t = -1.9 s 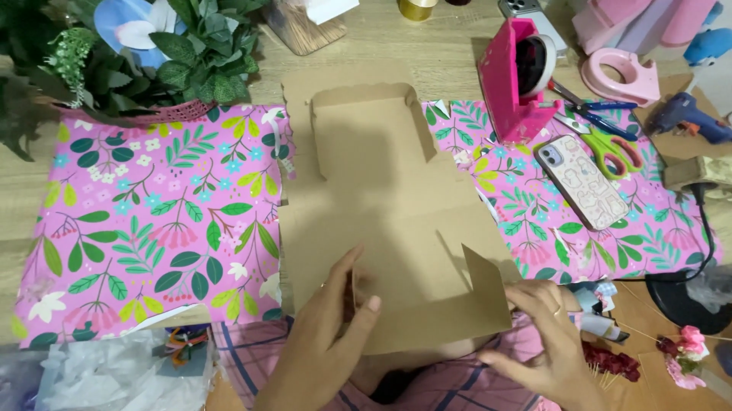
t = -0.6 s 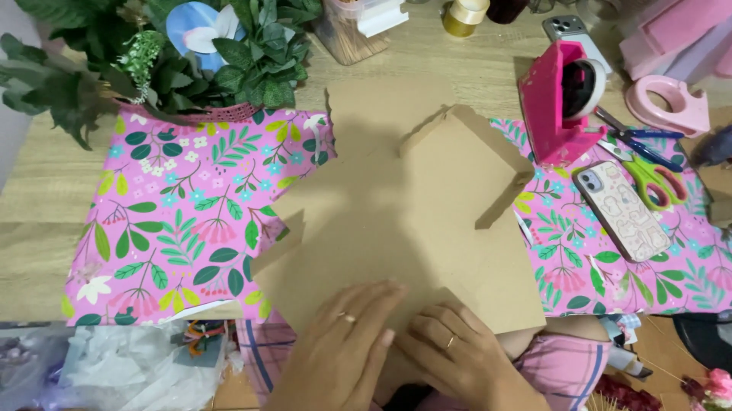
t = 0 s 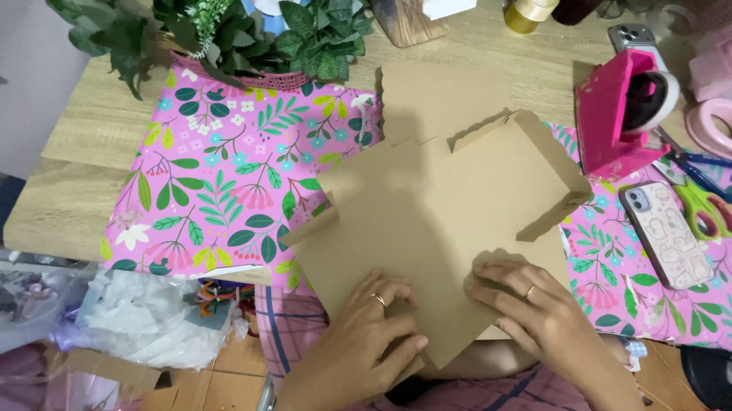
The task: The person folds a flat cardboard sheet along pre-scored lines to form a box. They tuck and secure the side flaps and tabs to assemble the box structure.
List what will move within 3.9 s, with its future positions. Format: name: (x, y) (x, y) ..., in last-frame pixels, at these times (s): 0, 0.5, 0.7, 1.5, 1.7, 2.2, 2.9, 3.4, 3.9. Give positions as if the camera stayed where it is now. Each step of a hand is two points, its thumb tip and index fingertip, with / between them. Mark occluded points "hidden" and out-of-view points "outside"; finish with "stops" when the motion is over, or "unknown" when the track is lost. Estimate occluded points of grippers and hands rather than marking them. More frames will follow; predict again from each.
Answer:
brown cardboard box blank with folded lid: (435, 237) (425, 236) (421, 230) (413, 227) (415, 230) (425, 257) (446, 271) (493, 253) (487, 246)
left hand: (426, 340)/(415, 340) (425, 308)/(399, 308) (406, 287)/(387, 288) (401, 285)/(404, 252) (401, 287)/(402, 253) (313, 315)/(325, 272) (340, 310)/(362, 326) (392, 347)/(396, 273) (406, 349)/(395, 265)
right hand: (488, 312)/(469, 287) (455, 269)/(462, 240) (444, 262)/(462, 230) (418, 340)/(401, 318) (443, 328)/(421, 307) (512, 342)/(484, 318) (495, 307)/(497, 314) (556, 308)/(565, 270) (461, 343)/(485, 269)

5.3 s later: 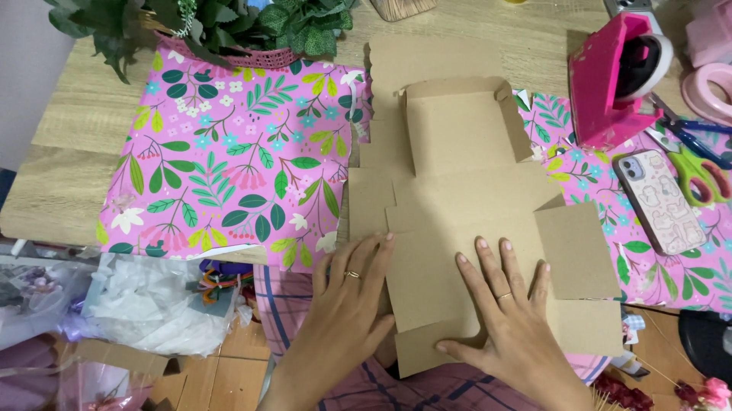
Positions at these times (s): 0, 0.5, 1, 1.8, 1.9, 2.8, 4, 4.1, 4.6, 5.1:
brown cardboard box blank with folded lid: (480, 228) (490, 232) (489, 223) (486, 222) (484, 227) (495, 226) (484, 211) (485, 213) (471, 228) (466, 223)
left hand: (394, 318)/(391, 241) (446, 318)/(429, 252) (477, 300)/(472, 248) (448, 289)/(450, 239) (450, 288)/(449, 239) (474, 256)/(449, 197) (467, 264)/(449, 208) (447, 265)/(443, 208) (396, 264)/(380, 219) (368, 236)/(384, 208)
right hand: (437, 350)/(462, 257) (436, 364)/(451, 267) (523, 322)/(519, 245) (501, 316)/(471, 252) (519, 283)/(479, 235) (533, 212)/(560, 187) (482, 216)/(503, 175) (477, 215)/(503, 174) (458, 233)/(457, 195) (433, 251)/(402, 224)

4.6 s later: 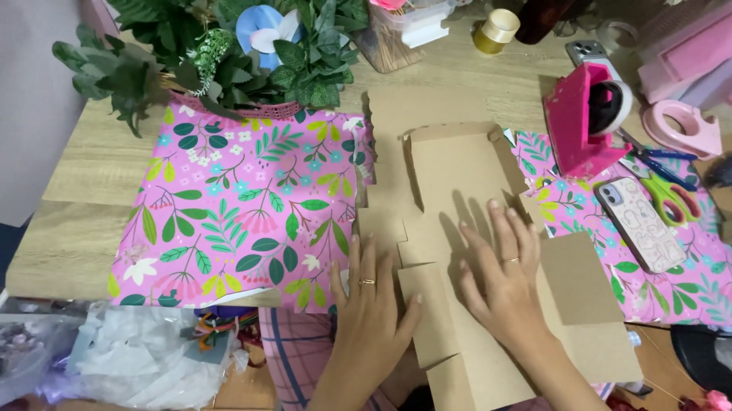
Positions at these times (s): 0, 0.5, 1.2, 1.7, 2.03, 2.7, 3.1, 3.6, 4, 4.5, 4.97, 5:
brown cardboard box blank with folded lid: (483, 258) (481, 255) (489, 257) (494, 252) (492, 253) (497, 249) (494, 249) (491, 256) (500, 273) (513, 292) (506, 266) (505, 263)
left hand: (414, 296)/(395, 254) (384, 270)/(398, 243) (416, 256)/(414, 249) (431, 262)/(434, 248) (423, 262)/(446, 219) (428, 222)/(455, 193) (428, 223)/(449, 194) (448, 230)/(462, 191) (423, 211)/(414, 205) (420, 295)/(384, 317) (428, 273)/(411, 284) (426, 272)/(410, 282)
right hand: (468, 262)/(466, 228) (448, 281)/(416, 258) (441, 284)/(428, 254) (438, 260)/(439, 227) (452, 240)/(446, 235) (468, 249)/(444, 220) (468, 256)/(443, 225) (474, 285)/(448, 252) (621, 301)/(593, 260) (683, 340)/(656, 312) (547, 209)/(550, 205) (544, 206)/(547, 203)

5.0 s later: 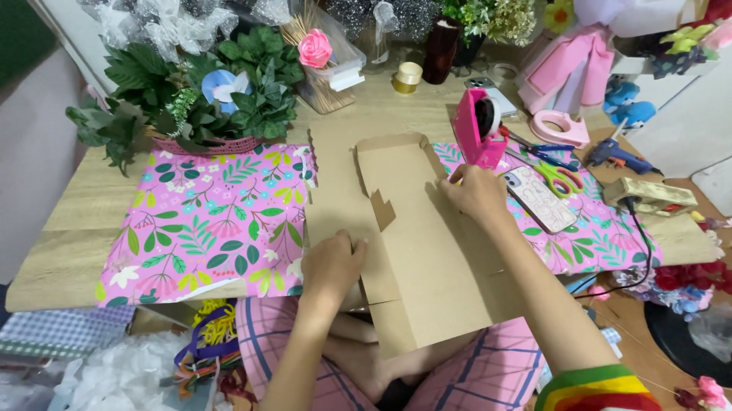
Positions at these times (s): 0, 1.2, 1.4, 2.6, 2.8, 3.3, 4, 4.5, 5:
brown cardboard box blank with folded lid: (423, 228) (409, 243) (396, 247) (382, 250) (385, 254) (379, 262) (370, 288) stops
left hand: (358, 237)/(350, 251) (401, 251)/(400, 240) (429, 236)/(426, 219) (416, 246)/(416, 240) (417, 252)/(421, 239) (420, 267)/(423, 255) (434, 265)/(428, 281) (423, 262)/(426, 292) (429, 263)/(430, 279)
right hand: (446, 184)/(452, 184) (450, 220)/(456, 221) (446, 227)/(453, 227) (448, 261)/(457, 245) (454, 262)/(459, 265) (441, 264)/(441, 272) (442, 268)/(442, 272) (442, 264)/(440, 267) (446, 260)/(441, 259)

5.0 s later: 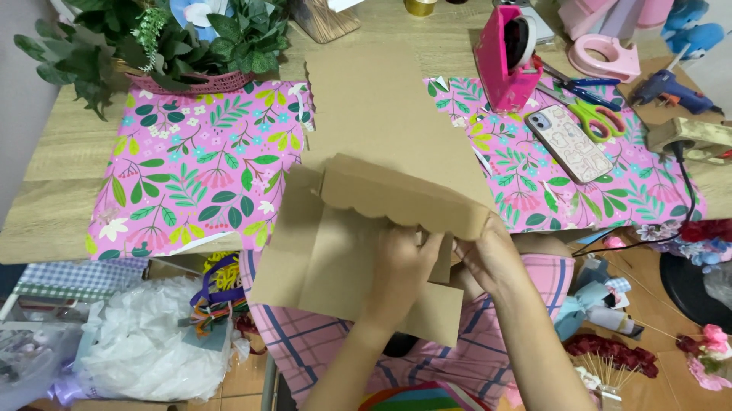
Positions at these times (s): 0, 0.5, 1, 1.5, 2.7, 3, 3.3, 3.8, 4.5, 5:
brown cardboard box blank with folded lid: (373, 240) (379, 228) (380, 225) (377, 227) (380, 226) (392, 195) stops
left hand: (436, 217)/(437, 236) (435, 220)/(443, 237) (435, 222)/(450, 206) (435, 222)/(449, 207) (448, 212)/(435, 207) (451, 219)/(442, 208) (449, 219)/(442, 208) (445, 218)/(440, 206) (446, 217)/(439, 206) (426, 194)/(427, 207)
right hand: (456, 212)/(451, 211) (461, 204)/(453, 209) (459, 210)/(452, 199) (462, 207)/(454, 205) (453, 203)/(457, 191) (489, 164)/(465, 187) (481, 152)/(477, 171) (466, 149)/(443, 129) (466, 200)/(451, 191) (449, 195)/(454, 198)

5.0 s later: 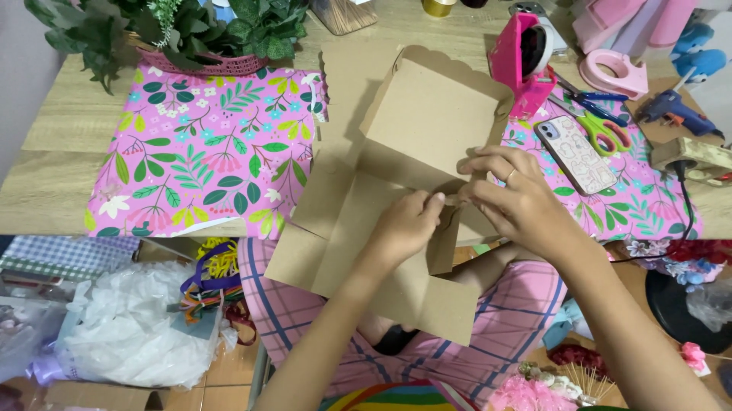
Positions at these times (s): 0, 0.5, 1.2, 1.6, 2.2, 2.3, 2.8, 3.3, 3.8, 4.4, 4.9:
brown cardboard box blank with folded lid: (400, 192) (399, 190) (401, 185) (425, 185) (430, 187) (430, 186) (452, 193) (469, 198) (487, 223) (493, 233) (494, 243)
left hand: (438, 193)/(436, 207) (448, 191)/(448, 203) (452, 206)/(443, 216) (384, 194)/(383, 208) (352, 167)/(342, 177) (353, 170)/(342, 195) (372, 194)/(368, 177) (399, 212)/(398, 203) (437, 225)/(435, 228) (428, 220)/(425, 234) (427, 219)/(422, 228)
right hand: (463, 196)/(467, 199) (457, 192)/(470, 196) (457, 200)/(462, 209) (519, 159)/(485, 177) (519, 162)/(490, 177) (517, 164)/(496, 179) (424, 174)/(427, 200) (446, 193)/(447, 188) (450, 224)/(464, 224) (443, 233)/(459, 237) (433, 232)/(445, 238)

